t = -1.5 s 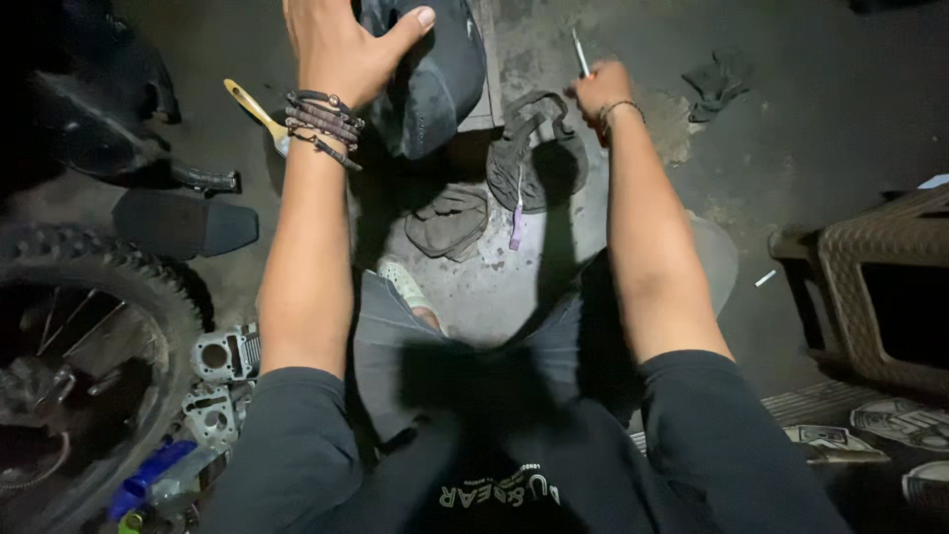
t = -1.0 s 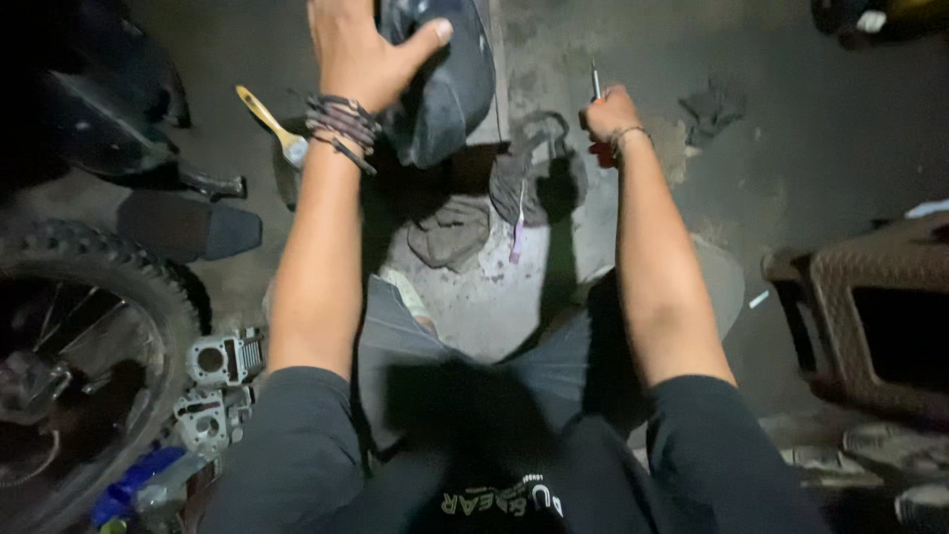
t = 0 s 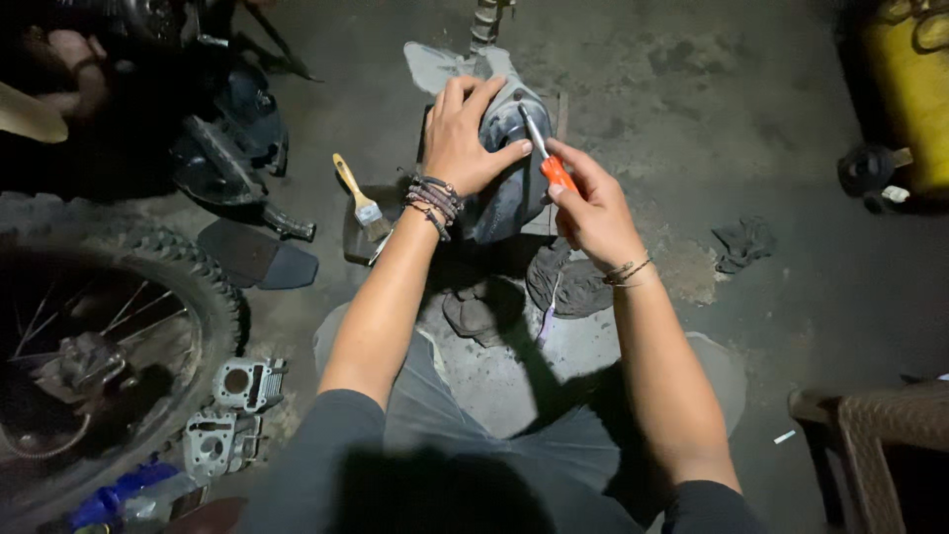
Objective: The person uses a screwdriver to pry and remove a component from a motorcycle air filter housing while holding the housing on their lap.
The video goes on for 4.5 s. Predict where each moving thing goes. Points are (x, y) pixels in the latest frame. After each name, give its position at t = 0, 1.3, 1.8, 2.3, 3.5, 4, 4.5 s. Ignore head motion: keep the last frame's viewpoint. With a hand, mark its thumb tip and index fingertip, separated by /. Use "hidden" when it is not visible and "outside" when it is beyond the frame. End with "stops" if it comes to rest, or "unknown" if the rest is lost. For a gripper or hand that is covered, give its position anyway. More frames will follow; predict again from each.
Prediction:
orange-handled screwdriver: (550, 162) (548, 160) (548, 144) (543, 138) (554, 150) stops
right hand: (551, 186)/(547, 145) (554, 169)/(541, 136) (552, 157)/(544, 120) (554, 170)/(546, 118) (563, 196)/(581, 179) (561, 203)/(586, 172) (560, 208)/(576, 178)

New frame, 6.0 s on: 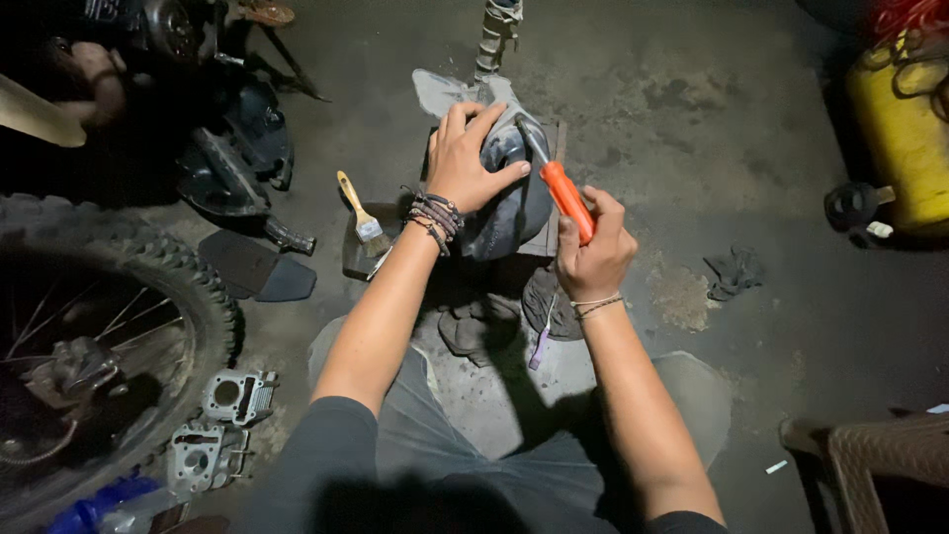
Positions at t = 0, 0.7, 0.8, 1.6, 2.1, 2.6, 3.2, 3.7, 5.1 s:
orange-handled screwdriver: (555, 177) (603, 177) (631, 187) (540, 120) stops
right hand: (563, 225)/(589, 194) (629, 194)/(655, 183) (667, 183)/(678, 167) (522, 124)/(546, 131) (517, 123)/(538, 124) (512, 123)/(537, 120) (510, 121)/(535, 121) (513, 123)/(536, 122) (519, 125)/(538, 127)

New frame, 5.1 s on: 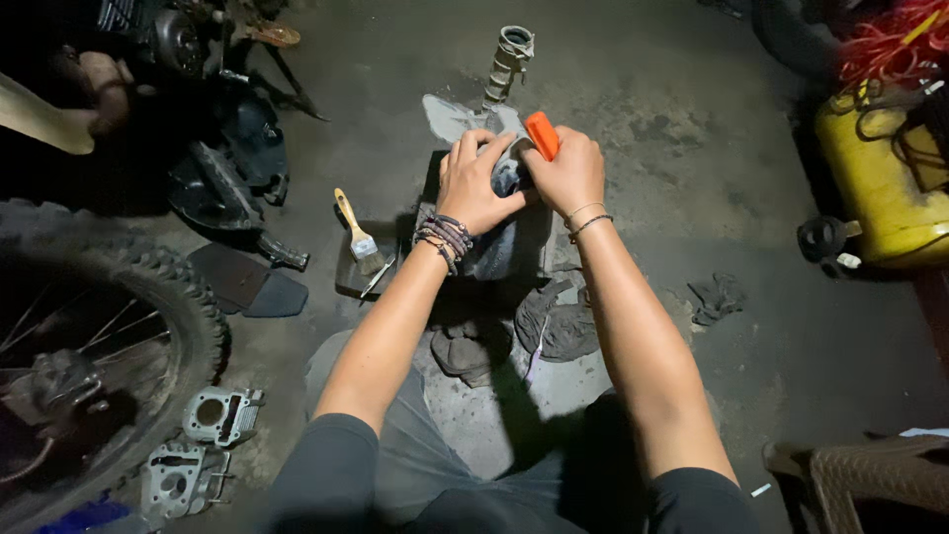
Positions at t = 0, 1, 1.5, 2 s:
orange-handled screwdriver: (547, 147) (600, 336) (583, 343) (557, 355)
right hand: (527, 152)/(544, 155) (602, 308)/(601, 322) (575, 316)/(585, 333) (566, 342)/(566, 352)

